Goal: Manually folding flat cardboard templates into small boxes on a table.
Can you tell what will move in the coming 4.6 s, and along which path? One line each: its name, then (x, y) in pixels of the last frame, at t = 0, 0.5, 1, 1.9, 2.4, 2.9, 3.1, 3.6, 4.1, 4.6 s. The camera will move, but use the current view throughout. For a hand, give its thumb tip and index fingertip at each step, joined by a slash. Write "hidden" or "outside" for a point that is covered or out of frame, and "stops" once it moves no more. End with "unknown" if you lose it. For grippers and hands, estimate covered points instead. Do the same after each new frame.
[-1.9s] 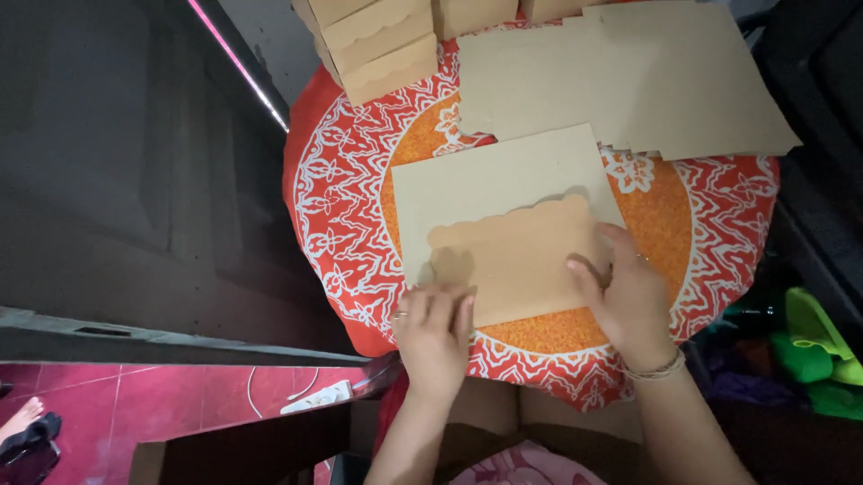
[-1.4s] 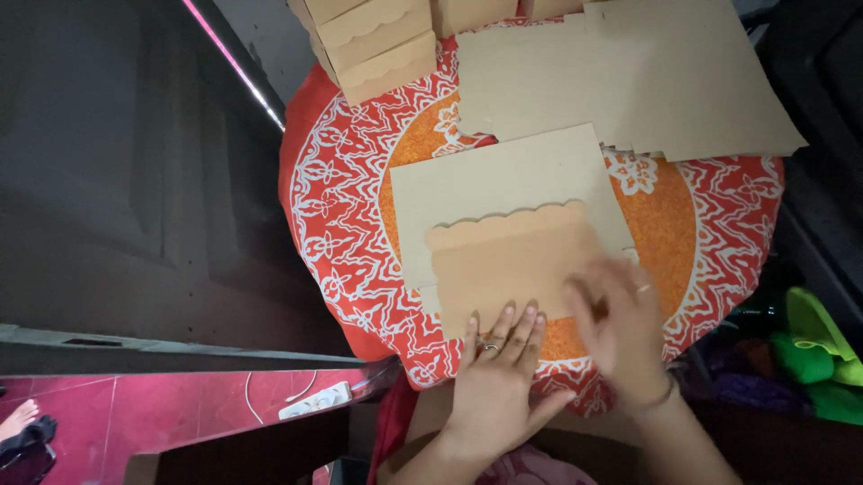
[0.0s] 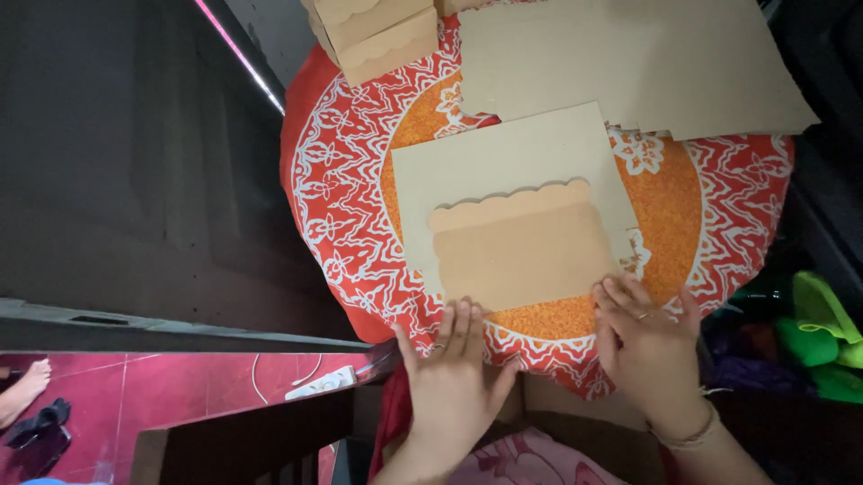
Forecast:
scalloped cardboard box template: (512, 226) (516, 226) (514, 226) (541, 253) (537, 287) (549, 324) (548, 326) (532, 308) (525, 314) (539, 323)
left hand: (517, 357)/(476, 306) (550, 367)/(537, 304) (485, 332)/(433, 287) (478, 329)/(395, 259) (456, 339)/(480, 339) (434, 350)/(484, 371) (421, 365)/(483, 350) (547, 362)/(527, 359) (579, 381)/(554, 381) (530, 392)/(495, 416)
right hand: (605, 311)/(592, 293) (551, 325)/(540, 310) (603, 305)/(613, 267) (627, 314)/(671, 229) (675, 346)/(644, 315) (664, 332)/(648, 344) (654, 343)/(636, 349) (637, 384)/(612, 382) (580, 395)/(577, 394) (631, 375)/(615, 392)

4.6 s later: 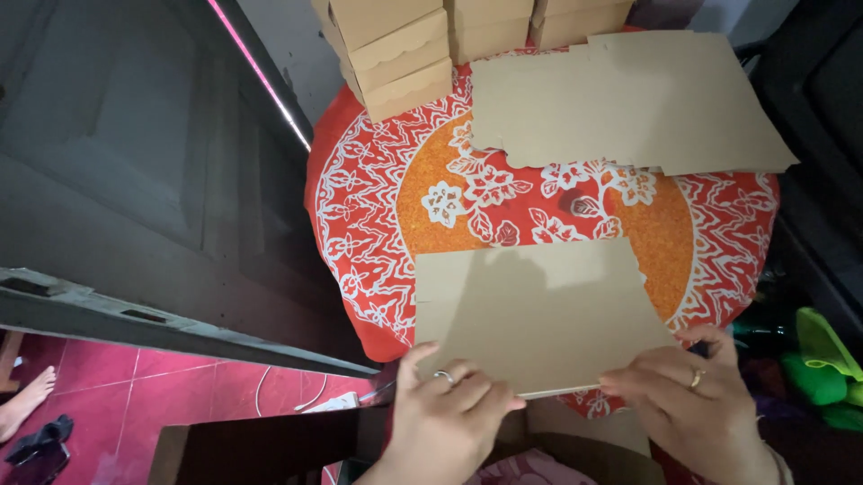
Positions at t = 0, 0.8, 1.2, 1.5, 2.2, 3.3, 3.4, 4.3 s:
scalloped cardboard box template: (537, 323) (514, 327) (523, 317) (523, 312) (532, 308) (550, 344) (545, 334) (524, 306)
left hand: (527, 384)/(495, 406) (559, 386)/(536, 411) (528, 351)/(509, 370) (527, 349)/(505, 360) (506, 359)/(486, 377) (485, 376)/(502, 387) (481, 384)/(488, 373) (527, 377)/(533, 352)
right hand: (620, 372)/(605, 387) (567, 404)/(589, 405) (622, 355)/(620, 357) (602, 351)/(598, 344) (615, 359)/(612, 359) (689, 372)/(638, 354) (741, 366)/(663, 345) (595, 365)/(605, 364)

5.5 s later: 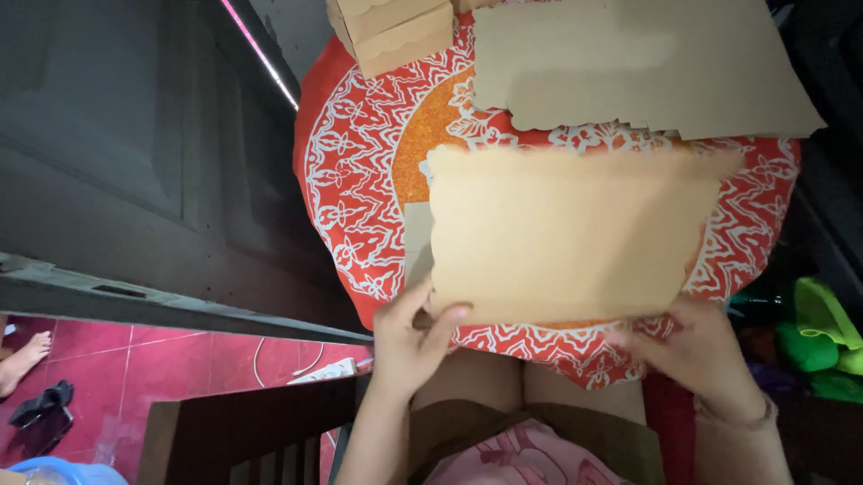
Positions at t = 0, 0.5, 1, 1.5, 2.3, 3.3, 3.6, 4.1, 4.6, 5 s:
scalloped cardboard box template: (553, 242) (523, 247) (524, 251) (522, 251) (522, 251) (521, 251) (526, 249) (520, 256) (526, 263) (529, 266)
left hand: (463, 306)/(448, 270) (468, 292)/(428, 235) (535, 359)/(538, 309) (485, 366)/(488, 311) (504, 358)/(515, 307) (495, 332)/(502, 301) (504, 330)/(507, 325) (515, 327)/(505, 332) (463, 331)/(489, 333) (482, 341)/(434, 308)
right hand: (612, 335)/(620, 318) (601, 281)/(616, 243) (549, 338)/(542, 309) (582, 345)/(580, 310) (572, 343)/(563, 315) (543, 340)/(540, 310) (555, 325)/(534, 329) (549, 324)/(545, 328) (576, 325)/(556, 334) (571, 332)/(560, 336)

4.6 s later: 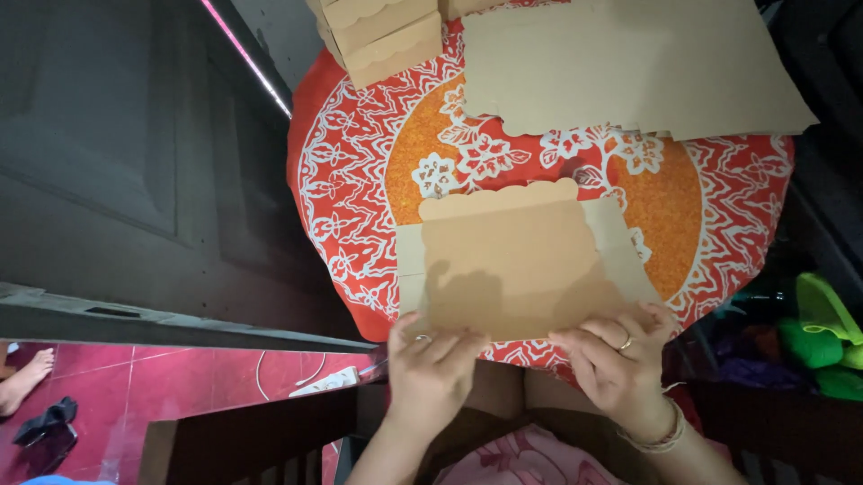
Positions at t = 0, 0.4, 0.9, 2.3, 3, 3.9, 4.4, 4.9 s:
scalloped cardboard box template: (519, 269) (523, 272) (518, 255) (539, 277) (529, 287) (533, 288) (532, 292) (542, 287)
left hand: (459, 340)/(485, 342) (478, 350)/(429, 318) (464, 347)/(399, 281) (430, 223)/(457, 210) (526, 276)/(509, 214) (526, 268)/(493, 214) (434, 284)/(459, 230) (457, 300)/(456, 229)
right hand: (572, 331)/(552, 341) (568, 338)/(556, 342) (572, 339)/(640, 267) (593, 201)/(588, 195) (519, 255)/(518, 216) (530, 250)/(538, 204) (612, 222)/(604, 192) (629, 225)/(623, 185)

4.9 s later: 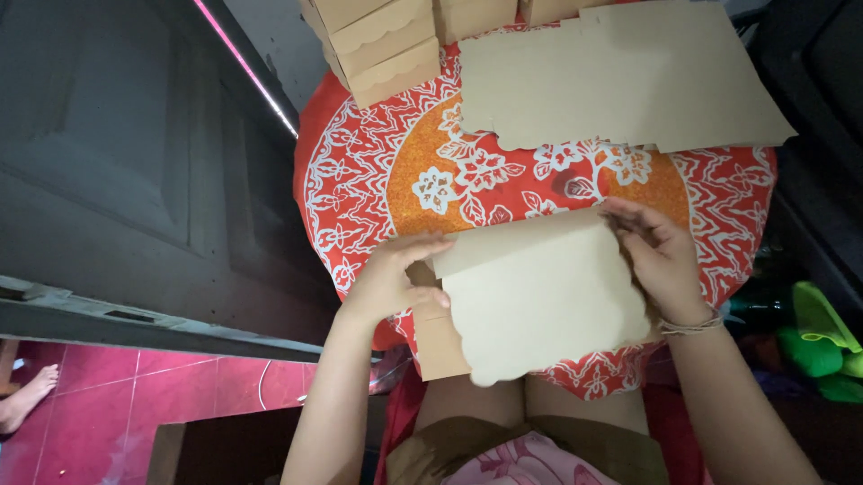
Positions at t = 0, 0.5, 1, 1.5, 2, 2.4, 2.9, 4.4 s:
scalloped cardboard box template: (537, 296) (519, 235) (513, 241) (511, 242) (506, 241) (499, 219) (494, 214) (502, 217)
left hand: (455, 309)/(454, 242) (438, 205)/(428, 216) (445, 229)/(420, 197) (450, 252)/(418, 213) (500, 365)/(497, 314) (500, 304)/(465, 289) (547, 355)/(531, 293) (535, 371)/(490, 303)
right hand: (619, 236)/(612, 199) (603, 234)/(615, 193) (563, 231)/(586, 180) (567, 237)/(601, 166) (592, 349)/(558, 309) (569, 292)/(586, 286) (544, 268)/(540, 244) (567, 316)/(579, 288)

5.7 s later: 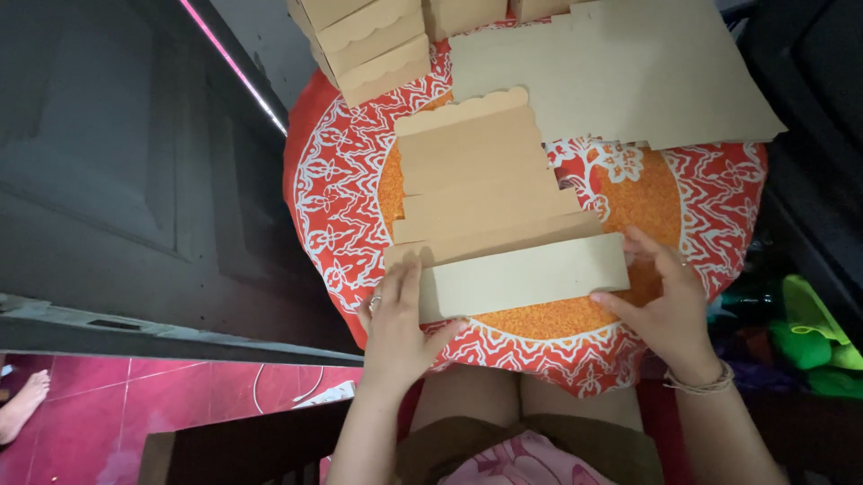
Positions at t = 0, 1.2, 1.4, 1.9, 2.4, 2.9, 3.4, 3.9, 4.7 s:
scalloped cardboard box template: (496, 216) (555, 221) (528, 247) (526, 267) (533, 275) stops
left hand: (468, 323)/(415, 261) (397, 151)/(379, 105) (418, 150)/(415, 133) (444, 168)/(443, 126) (504, 198)/(496, 184) (513, 205)/(493, 163) (512, 200)/(450, 172) (507, 205)/(474, 168) (484, 214)/(435, 173)
right hand: (595, 298)/(632, 229) (791, 45)/outside (645, 90)/(643, 71) (594, 159)/(590, 154) (598, 174)/(567, 169) (517, 204)/(501, 164) (515, 195)/(541, 154) (509, 197)/(517, 165) (520, 202)/(549, 154)

